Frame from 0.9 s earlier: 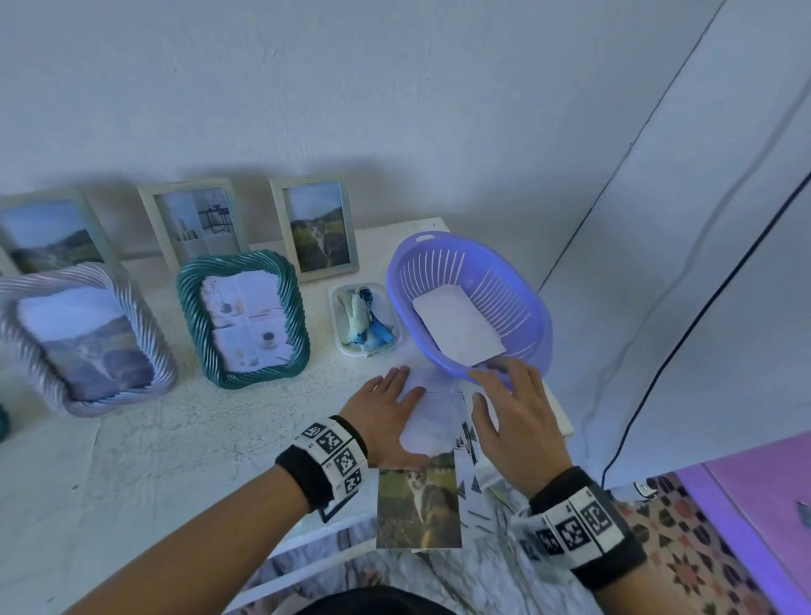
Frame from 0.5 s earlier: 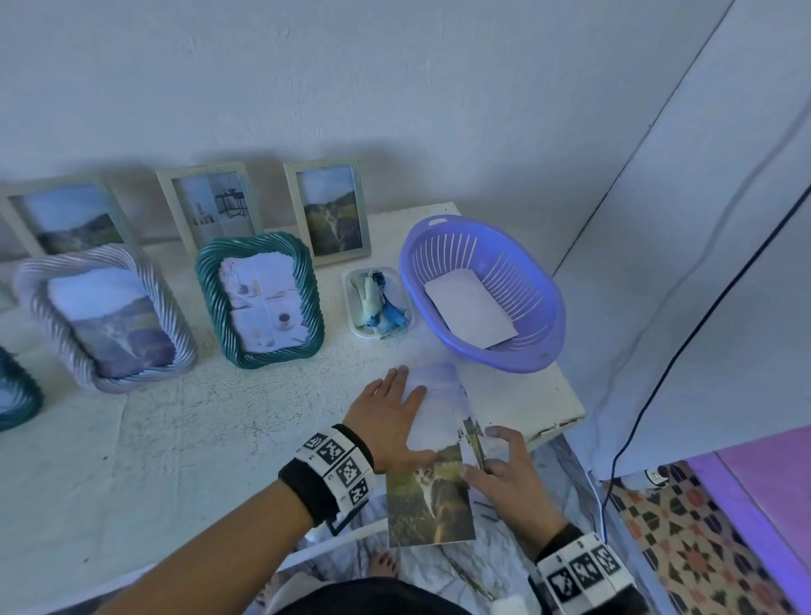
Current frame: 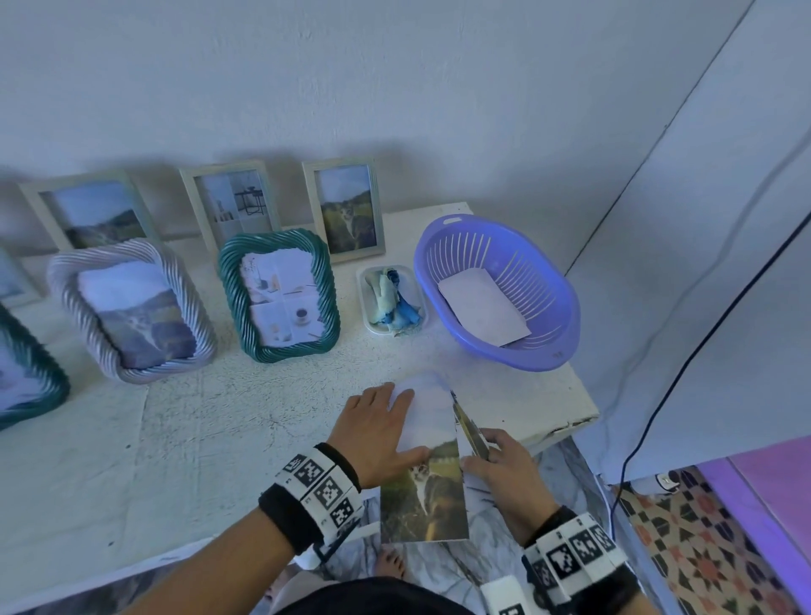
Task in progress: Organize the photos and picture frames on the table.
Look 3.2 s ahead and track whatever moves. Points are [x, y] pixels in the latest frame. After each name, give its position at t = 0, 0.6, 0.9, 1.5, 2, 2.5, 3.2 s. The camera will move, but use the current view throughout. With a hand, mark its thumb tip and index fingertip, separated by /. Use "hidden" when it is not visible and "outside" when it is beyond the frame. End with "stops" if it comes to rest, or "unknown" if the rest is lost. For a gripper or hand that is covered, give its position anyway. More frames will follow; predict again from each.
stack of photos: [424, 462] [380, 361] [379, 357] [374, 370] [468, 274] [486, 299] [478, 292]
purple plastic basket: [497, 293] [497, 293] [497, 293] [497, 293] [497, 293] [497, 293] [490, 263]
left hand: [431, 451]/[410, 387] [356, 370]/[354, 364] [351, 364]/[350, 337] [367, 379]/[349, 354] [405, 336]/[408, 329] [456, 325]/[440, 309] [441, 304]/[431, 288]
right hand: [461, 459]/[465, 440] [412, 393]/[425, 387] [415, 367]/[420, 360] [398, 386]/[398, 367] [502, 278]/[496, 262] [481, 291]/[484, 292] [527, 294]/[526, 277]

